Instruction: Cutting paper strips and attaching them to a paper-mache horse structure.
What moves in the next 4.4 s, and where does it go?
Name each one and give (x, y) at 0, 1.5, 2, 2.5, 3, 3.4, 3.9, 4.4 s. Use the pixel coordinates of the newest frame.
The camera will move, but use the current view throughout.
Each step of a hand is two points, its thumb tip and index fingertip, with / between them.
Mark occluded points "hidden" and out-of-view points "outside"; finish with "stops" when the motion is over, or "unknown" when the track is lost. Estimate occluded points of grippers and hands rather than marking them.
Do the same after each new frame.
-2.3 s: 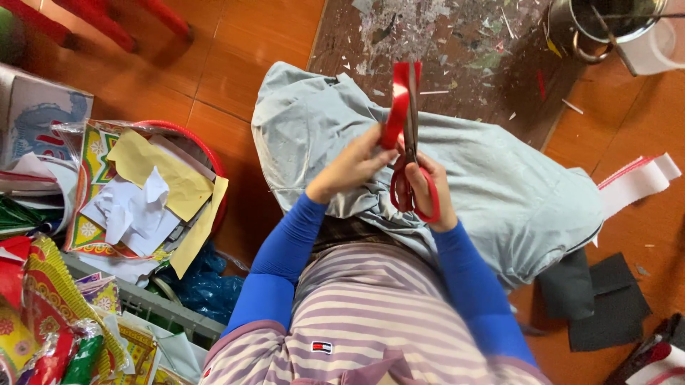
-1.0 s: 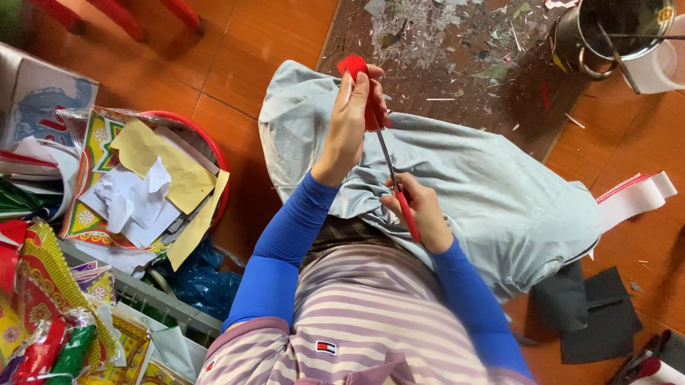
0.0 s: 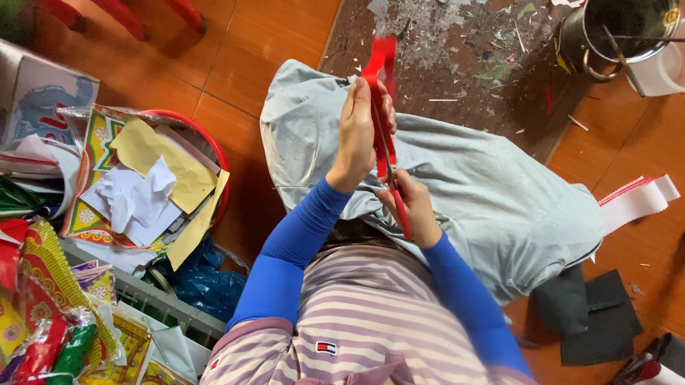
red-handled scissors: (393, 184) (408, 163) (396, 180) (383, 183) (378, 122) (343, 148) (446, 174) (534, 270)
shiny red paper strip: (380, 91) (405, 113) (377, 124) (231, 236) (168, 196) (184, 95) (110, 140) (110, 140)
left hand: (360, 78)/(381, 90) (391, 106)/(391, 105) (389, 108)/(389, 108) (414, 155)/(417, 144) (359, 133)/(363, 105) (303, 63)/(300, 54) (293, 71)/(277, 43) (352, 242)/(352, 228)
right hand: (378, 193)/(385, 184) (388, 184)/(392, 174) (397, 196)/(403, 180) (434, 161)/(448, 139) (426, 65)/(424, 61) (400, 124)/(402, 111) (477, 177)/(485, 167) (527, 271)/(544, 262)

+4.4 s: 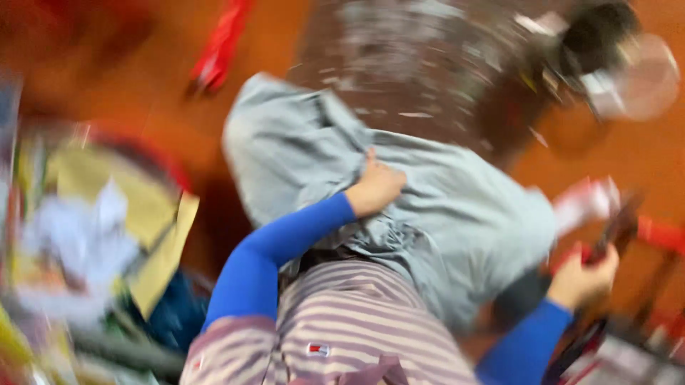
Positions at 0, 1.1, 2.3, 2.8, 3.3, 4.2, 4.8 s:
red-handled scissors: (601, 244) (682, 271) (664, 279) stops
narrow white and yellow paper strip: hidden (532, 376) (620, 326) (653, 262) (655, 203) (574, 55) (617, 22)
wide white and yellow paper sheet: hidden hidden (554, 383) (554, 383) (498, 355) outside outside
left hand: (397, 196)/(398, 182) (527, 110)/(519, 103) (555, 105)/(551, 96) (587, 213)/(595, 195) (599, 165)/(612, 147) (544, 44)/(565, 4) (610, 97)/(618, 68)
right hand: (575, 250)/(596, 244) (615, 253)/(619, 257) (547, 303)/(548, 305) (586, 272)/(590, 271) (449, 319)/(481, 350) outside (656, 244)/(671, 236)

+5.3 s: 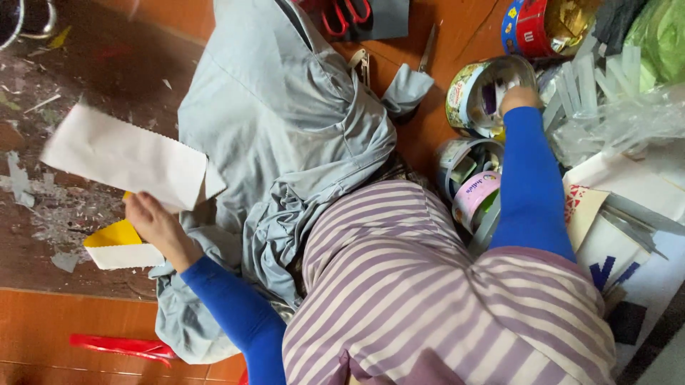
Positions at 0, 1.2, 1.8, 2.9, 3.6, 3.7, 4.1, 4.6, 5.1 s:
narrow white and yellow paper strip: (122, 249) (122, 249) (122, 249) (122, 249) (93, 219) (79, 198) (212, 181) (185, 219) (186, 236)
wide white and yellow paper sheet: (126, 156) (159, 151) stops
narrow white and yellow paper strip: hidden (248, 187) (246, 185) (265, 166) (263, 170) (263, 169) hidden hidden hidden
narrow white zigzag-edged paper strip: hidden (257, 176) (259, 165) (252, 161) (263, 172) (265, 169) hidden hidden hidden
left hand: (140, 194)/(142, 189) (255, 212)/(231, 197) (254, 211)/(263, 202) (149, 223)/(133, 219) (139, 186)/(122, 183) (162, 191)/(134, 181) (273, 201)/(257, 183) (205, 203)/(190, 181) (173, 213)/(145, 200)
right hand: (502, 106)/(513, 98) (250, 174)/(240, 173) (250, 163)/(239, 155) (244, 174)/(234, 166) (246, 167)/(230, 153) (249, 162)/(231, 149) (227, 138)/(217, 137) (236, 193)/(213, 182) (237, 203)/(221, 194)

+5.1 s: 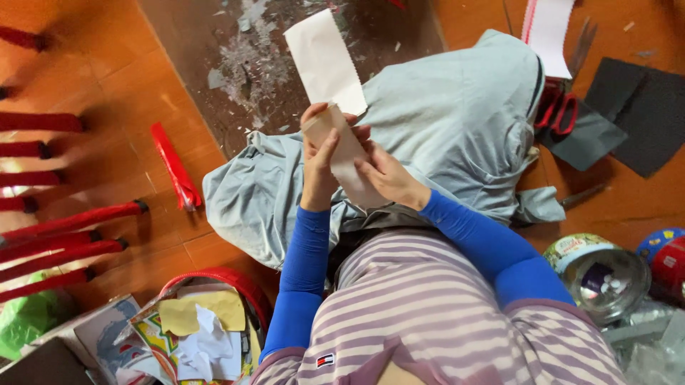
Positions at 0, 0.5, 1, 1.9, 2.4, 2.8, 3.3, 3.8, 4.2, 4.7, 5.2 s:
black pinking shears: hidden hidden hidden hidden hidden hidden hidden hidden hidden (453, 160) (394, 166)
narrow white and yellow paper strip: (345, 157) (520, 131) (614, 280) (605, 295) (605, 295) (605, 295) (605, 295) (605, 295) hidden hidden hidden
wide white and yellow paper sheet: (324, 62) (324, 62) (324, 62) (317, 102) (314, 158) (329, 181) (340, 121) (274, 96) (298, 93) (295, 96) (247, 90)
left hand: (336, 131)/(322, 103) (325, 102)/(301, 72) (315, 102)/(289, 92) (316, 156)/(308, 144) (248, 147)/(257, 131) (309, 160)/(317, 152) (359, 177)/(352, 160) (319, 154)/(312, 144) (328, 149)/(319, 136) (304, 157)/(286, 138) (253, 156)/(229, 137)
right hand: (356, 162)/(349, 144) (484, 148)/(486, 140) (613, 285)/(623, 283) (367, 122)/(354, 114) (345, 172)/(333, 155) (330, 153)/(339, 146) (387, 135)/(382, 115) (576, 188)/(589, 204) (631, 126)/(652, 100) (477, 177)/(476, 164) (402, 207)/(389, 163)

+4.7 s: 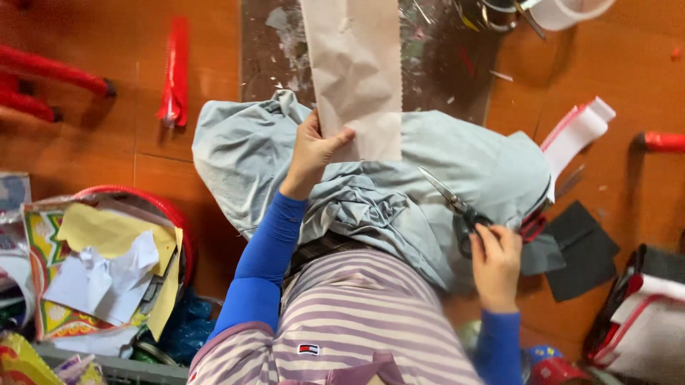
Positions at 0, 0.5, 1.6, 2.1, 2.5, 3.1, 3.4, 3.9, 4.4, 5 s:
black pinking shears: (462, 211) (414, 189) (350, 180) (349, 178) (353, 173) (351, 181) (357, 173) (366, 150) (373, 108) (355, 82)
wide white and yellow paper sheet: (355, 75) (325, 38) (337, 71) (336, 60) (356, 72) (342, 90) (349, 97) (365, 106) (373, 91) (366, 74)
left hand: (352, 130)/(343, 103) (320, 97)/(304, 65) (330, 116)/(322, 91) (324, 108)/(317, 86) (340, 127)/(333, 105) (322, 95)/(320, 91) (336, 109)/(336, 103) (349, 117)/(351, 114) (358, 104)/(361, 102) (348, 84)/(348, 87)
right hand: (474, 234)/(481, 223) (403, 226)/(411, 182) (339, 213)/(348, 170) (339, 209)/(344, 173) (341, 202)/(348, 166) (340, 207)/(344, 171) (342, 198)/(349, 162) (349, 177)/(355, 140) (355, 132)/(362, 109) (340, 102)/(348, 83)

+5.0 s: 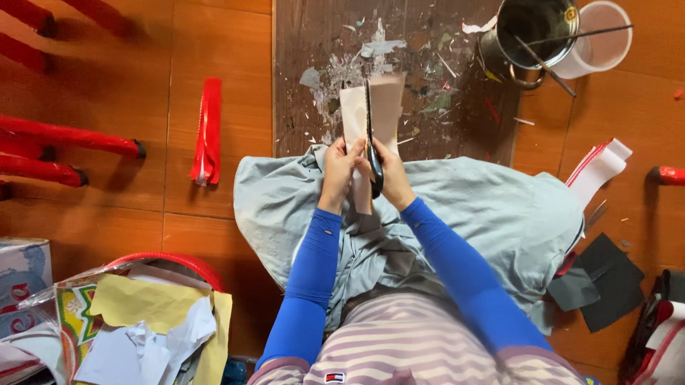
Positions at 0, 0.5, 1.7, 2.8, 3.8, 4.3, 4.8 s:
black pinking shears: (370, 144) (444, 123) (467, 129) (467, 129) (406, 203) (393, 218) (400, 211)
narrow white zigzag-edged paper strip: hidden (355, 137) hidden outside hidden hidden hidden
narrow white and yellow paper strip: hidden (375, 108) (393, 117) (376, 167) (367, 163) (367, 162) (379, 169)
left hand: (360, 141)/(359, 143) (344, 145)/(349, 137) (373, 83)/(381, 59) (364, 148)/(363, 132) (353, 145)/(352, 116) (359, 152)/(359, 125) (374, 160)/(379, 142)
right hand: (356, 161)/(361, 142) (430, 144)/(437, 131) unknown

